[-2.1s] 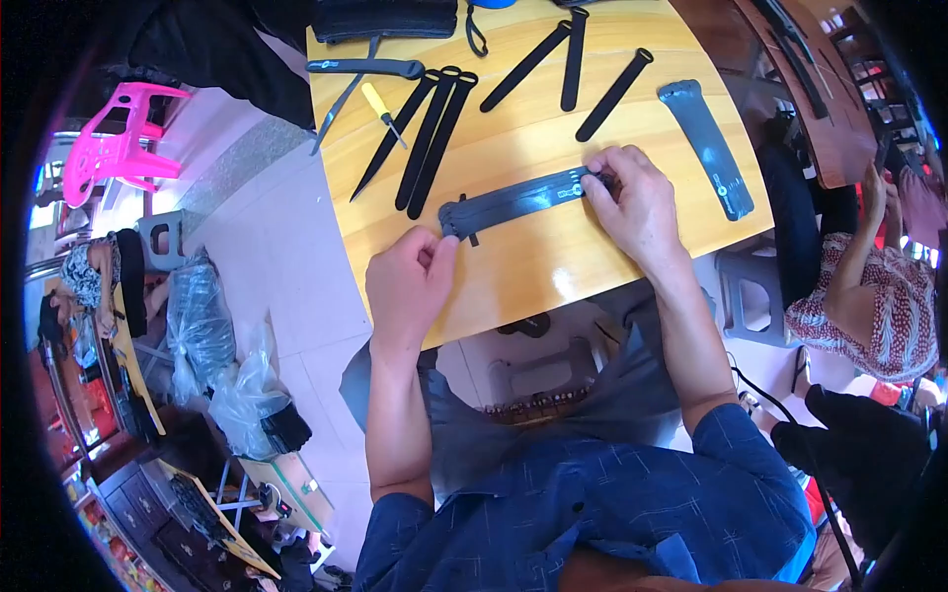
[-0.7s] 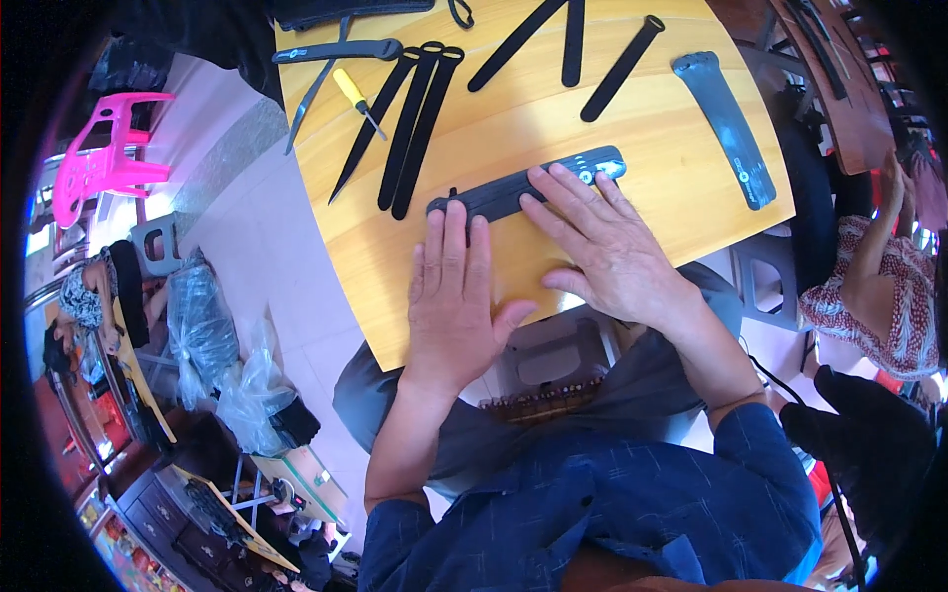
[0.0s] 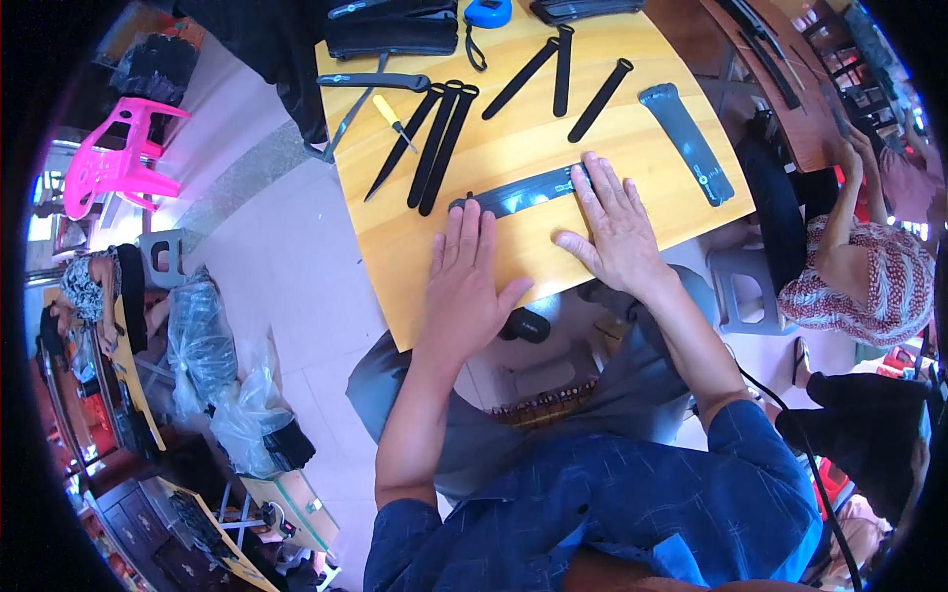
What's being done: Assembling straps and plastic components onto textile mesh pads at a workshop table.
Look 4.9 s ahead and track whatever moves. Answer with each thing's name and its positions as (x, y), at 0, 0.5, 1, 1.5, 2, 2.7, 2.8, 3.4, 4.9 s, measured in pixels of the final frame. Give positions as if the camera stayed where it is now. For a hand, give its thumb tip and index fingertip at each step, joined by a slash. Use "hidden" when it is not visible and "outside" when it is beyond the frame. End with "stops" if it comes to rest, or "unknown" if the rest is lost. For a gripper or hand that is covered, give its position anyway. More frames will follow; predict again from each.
black hook-and-loop strap: (600, 101) (600, 101) (600, 101) (601, 98) (665, 45) (539, 212) (536, 213) (530, 218) (527, 210)
right hand: (556, 241)/(579, 168) (559, 239)/(586, 173) (580, 201)/(605, 149) (582, 119)/(576, 109) (633, 56)/(635, 47) (593, 176)/(591, 173) (596, 176)/(595, 173) (599, 183)/(595, 184) (598, 177)/(595, 177)

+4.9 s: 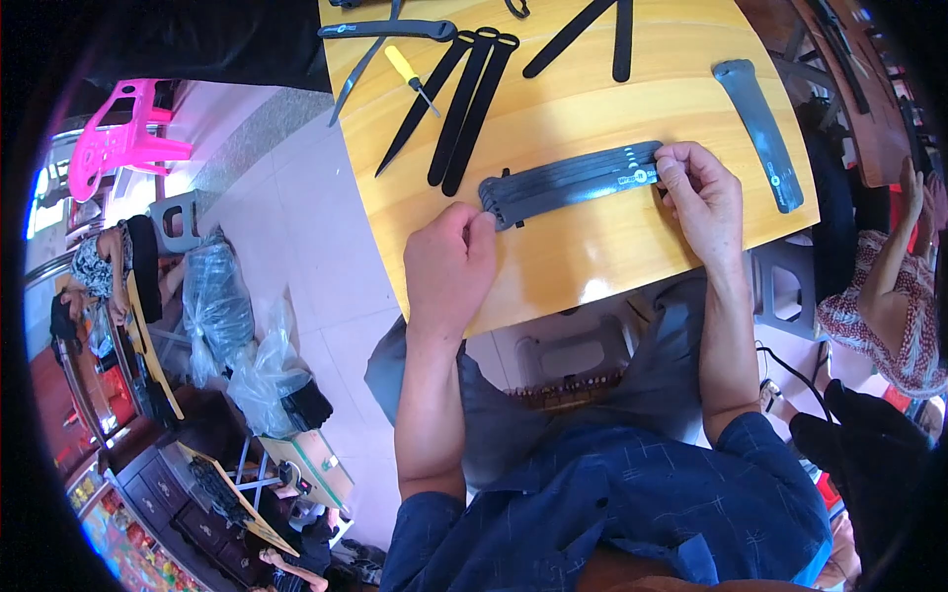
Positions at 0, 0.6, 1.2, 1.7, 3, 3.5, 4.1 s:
left hand: (487, 217)/(480, 233) (486, 217)/(478, 232) (485, 217)/(477, 232) (486, 215)/(478, 231) (483, 212)/(471, 228) (495, 230)/(484, 235) (571, 266)/(554, 199)
right hand: (660, 159)/(656, 157) (659, 158)/(655, 156) (656, 158)/(654, 157) (657, 159)/(655, 159) (648, 156)/(657, 158) (628, 193)/(645, 162) (570, 253)/(569, 187)

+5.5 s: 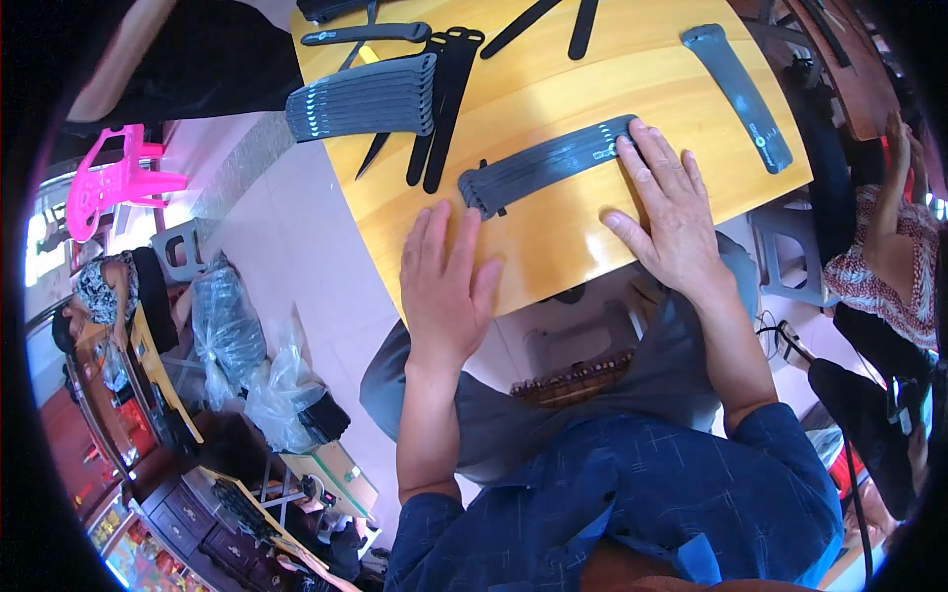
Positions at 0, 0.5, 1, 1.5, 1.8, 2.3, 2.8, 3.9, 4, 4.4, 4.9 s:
black hook-and-loop strap: (585, 21) (585, 21) (585, 21) (585, 21) (585, 21) (585, 21) (585, 21) (585, 21) (585, 21) (600, 11) (606, 4)
left hand: (488, 263)/(469, 216) (494, 266)/(470, 219) (473, 237)/(446, 202) (413, 130)/(388, 80) (401, 118)/(382, 71) (434, 159)/(415, 144) (423, 160)/(420, 169) (450, 149)/(447, 137) (456, 150)/(453, 136) (539, 136)/(522, 84) (577, 91)/(551, 48)
right hand: (607, 214)/(624, 144) (609, 217)/(626, 144) (609, 194)/(630, 127) (555, 147)/(552, 124) (565, 139)/(562, 119) (563, 141)/(561, 122) (553, 142)/(548, 125) (544, 100)/(540, 75) (560, 68)/(560, 48) (602, 23)/(612, 8) (610, 44)/(617, 36)

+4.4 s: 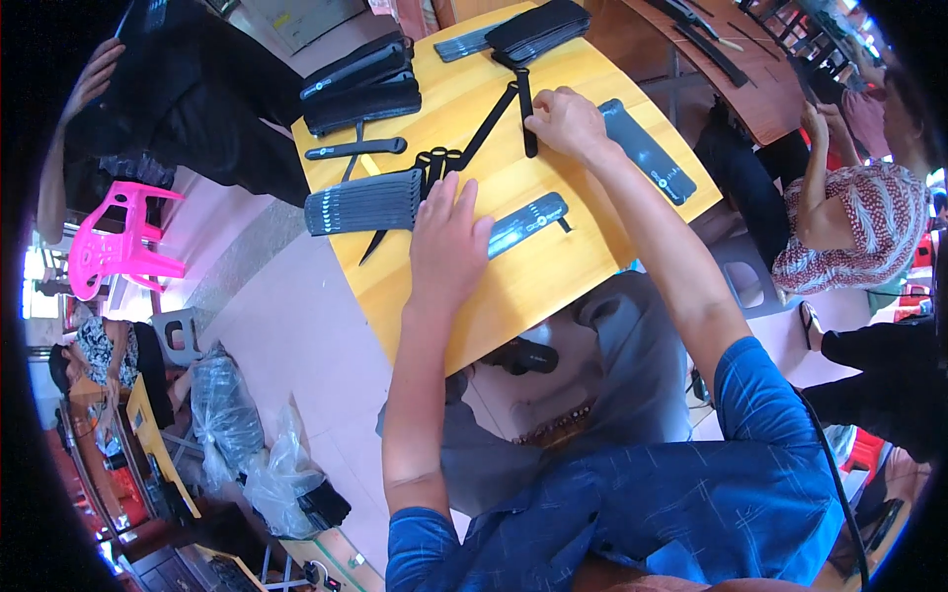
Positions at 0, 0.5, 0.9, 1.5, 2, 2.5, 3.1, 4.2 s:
black hook-and-loop strap: (526, 112) (530, 105) (534, 102) (524, 104) (508, 52) (523, 47) (533, 62) (532, 152)
left hand: (487, 220)/(472, 182) (516, 182)/(493, 150) (516, 183)/(494, 152) (517, 160)/(487, 134) (512, 158)/(483, 148) (507, 168)/(480, 157) (502, 117)/(484, 85) (519, 62)/(512, 21)
right hand: (529, 122)/(536, 107) (536, 138)/(543, 130) (546, 133)/(555, 122) (515, 107)/(520, 107) (523, 32)/(520, 33) (553, 20)/(552, 22) (543, 75)/(540, 79) (556, 174)/(553, 175)

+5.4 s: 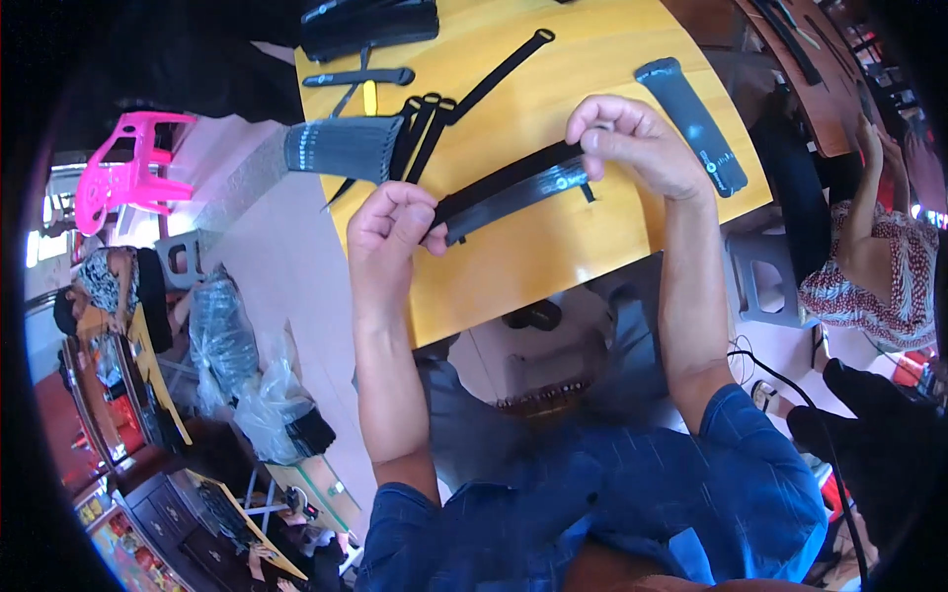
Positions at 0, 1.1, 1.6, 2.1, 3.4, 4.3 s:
black hook-and-loop strap: (504, 176) (493, 173) (518, 217) stops
left hand: (421, 208)/(422, 194) (406, 222)/(415, 223) (442, 250)/(444, 266) stops
right hand: (583, 142)/(569, 139) (585, 128)/(583, 148) (597, 180)/(603, 193) stops

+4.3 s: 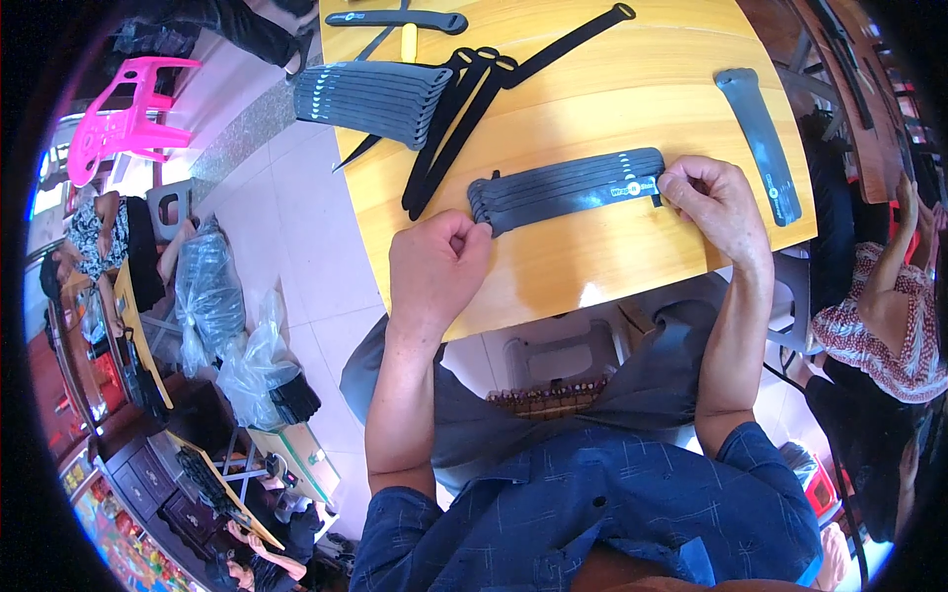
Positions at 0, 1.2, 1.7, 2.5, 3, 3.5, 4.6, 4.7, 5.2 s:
black hook-and-loop strap: (569, 44) (569, 44) (569, 44) (569, 44) (569, 44) hidden (660, 16) (661, 12) (626, 8)
flat bundle of black-backed straps: hidden hidden (641, 33) (641, 33) (641, 33) (649, 33) outside outside outside
left hand: (482, 229)/(472, 246) (479, 227)/(467, 243) (481, 227)/(466, 242) (478, 227)/(460, 244) (509, 169)/(485, 169) (612, 51)/(615, 12) (628, 20)/(629, 8) (612, 20)/(616, 15) outside
right hand: (662, 181)/(665, 195) (662, 180)/(665, 190) (661, 182)/(663, 186) (657, 182)/(674, 192) (673, 152)/(701, 166) (661, 143)/(676, 153) (599, 54)/(584, 61) (605, 49)/(585, 62) (618, 45)/(580, 57)

